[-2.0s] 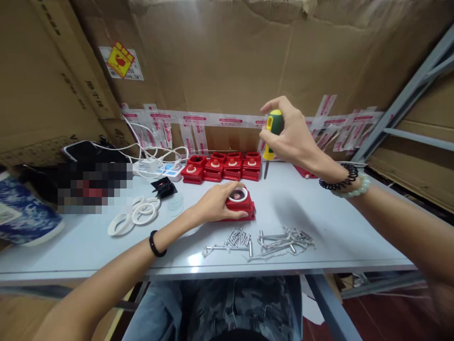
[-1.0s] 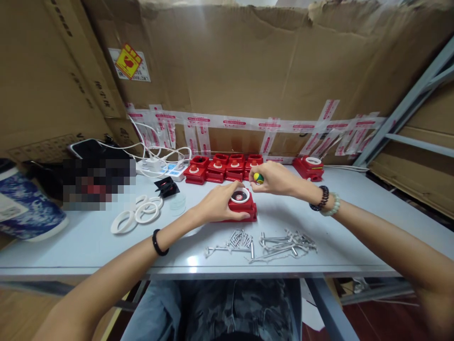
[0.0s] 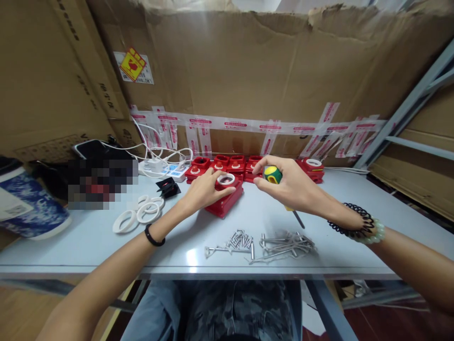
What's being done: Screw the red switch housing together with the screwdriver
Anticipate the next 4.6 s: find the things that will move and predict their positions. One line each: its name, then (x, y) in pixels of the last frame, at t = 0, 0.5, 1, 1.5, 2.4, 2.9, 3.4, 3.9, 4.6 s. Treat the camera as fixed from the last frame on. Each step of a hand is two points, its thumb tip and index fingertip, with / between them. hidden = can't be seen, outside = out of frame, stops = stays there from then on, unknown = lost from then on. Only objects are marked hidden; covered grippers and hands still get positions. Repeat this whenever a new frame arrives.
green and yellow screwdriver: (282, 190) (245, 172) (247, 174) (251, 176) (242, 178) (244, 181) (240, 181) (242, 180) (245, 181)
left hand: (234, 189)/(228, 177) (232, 191)/(236, 175) stops
right hand: (258, 180)/(257, 176) (241, 155)/(246, 153) (243, 156)/(248, 155) (248, 157)/(254, 157) (233, 164)/(243, 169) (230, 173)/(247, 167) (230, 171)/(243, 166) (235, 173)/(240, 170) (239, 175)/(239, 163)

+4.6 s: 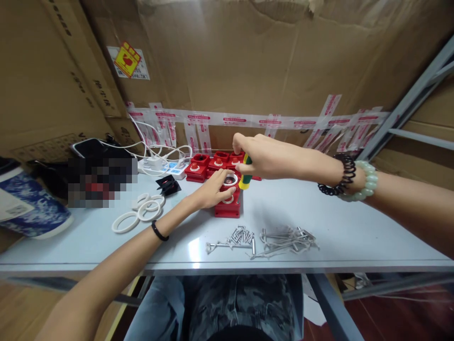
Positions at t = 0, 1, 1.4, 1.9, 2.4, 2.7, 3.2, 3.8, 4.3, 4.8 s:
green and yellow screwdriver: (245, 176) (245, 175) (246, 175) (242, 172) (243, 172) (246, 173) (247, 162) (245, 194) (243, 204) (272, 178)
right hand: (240, 170)/(238, 158) (239, 168)/(234, 151) (240, 170)/(236, 151) (245, 178)/(233, 159) (237, 169)/(238, 157) (240, 169)/(238, 156) (243, 161)/(237, 141) (235, 202)/(243, 202) (243, 216)/(242, 217) (250, 159)/(249, 164)

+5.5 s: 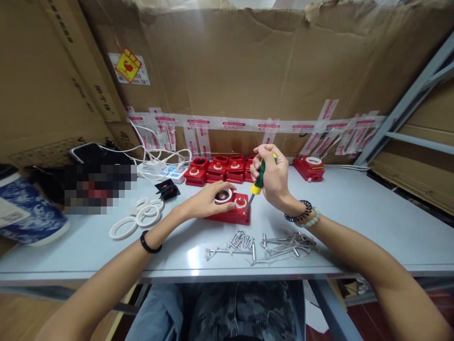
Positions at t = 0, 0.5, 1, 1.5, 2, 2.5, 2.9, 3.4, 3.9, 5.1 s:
green and yellow screwdriver: (259, 179) (252, 182) (252, 182) (254, 187) (253, 184) (251, 181) (251, 180) (253, 180) stops
right hand: (258, 147)/(258, 152) (239, 166)/(252, 172) (235, 168)/(261, 172) (242, 177)/(248, 168) (244, 172)/(241, 162) (244, 185)/(242, 175) (244, 181)/(243, 172) (248, 178)/(240, 168) (245, 180)/(249, 174) (249, 177)/(249, 169)

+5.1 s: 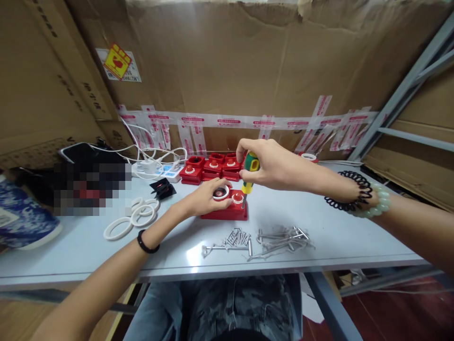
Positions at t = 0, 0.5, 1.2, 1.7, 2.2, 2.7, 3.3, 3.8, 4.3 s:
green and yellow screwdriver: (249, 176) (270, 187) (243, 197) (274, 206) (272, 201) (289, 187) (289, 189) stops
red switch housing cover: (228, 199) (228, 199) (227, 199) (228, 199) (232, 185) (252, 165) (252, 167) (250, 168) (248, 171)
white plastic ring: (220, 192) (220, 192) (220, 192) (219, 191) (223, 177) (248, 153) (247, 155) (244, 158) (242, 162)
small black plate: hidden hidden hidden hidden hidden (220, 201) (188, 173) (158, 183) (163, 189)
left hand: (232, 200)/(232, 188) (232, 201)/(232, 189) (232, 201)/(232, 190) (232, 199)/(231, 188) (215, 173)/(219, 153) (231, 207)/(235, 199) (206, 176)/(208, 174) (176, 187)/(177, 182) (171, 180)/(169, 173)
right hand: (243, 174)/(243, 166) (245, 168)/(250, 173) (241, 208)/(246, 209) (240, 211)/(240, 188) (240, 201)/(240, 180) (258, 178)/(261, 165) (258, 178)/(263, 163) (258, 182)/(261, 165) (255, 186)/(258, 167)

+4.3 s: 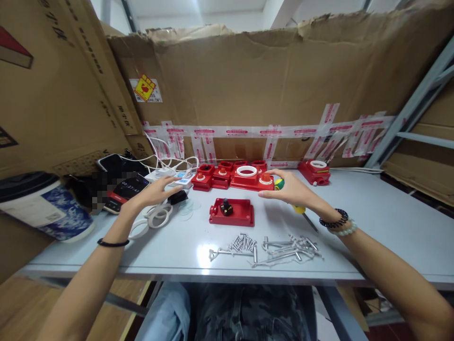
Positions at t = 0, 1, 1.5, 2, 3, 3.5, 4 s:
green and yellow screwdriver: (292, 200) (310, 220) (299, 222) (278, 199) (277, 197) (276, 201) (282, 193)
red switch housing cover: (253, 179) (275, 204) (264, 207) (252, 195) (251, 195) (248, 200) (256, 185)
white plastic ring: (247, 170) (255, 197) (249, 196) (240, 192) (238, 192) (234, 195) (240, 187)
left hand: (183, 187)/(182, 180) (257, 217)/(263, 191) (249, 218)/(255, 181) (238, 178)/(242, 196) (243, 183)/(235, 201) (232, 176)/(242, 193) (244, 201)/(246, 174)
right hand: (259, 193)/(263, 175) (272, 177)/(273, 197) (264, 195)/(259, 196) (263, 202)/(250, 180) (260, 205)/(252, 174) (261, 204)/(247, 184) (259, 206)/(259, 162)

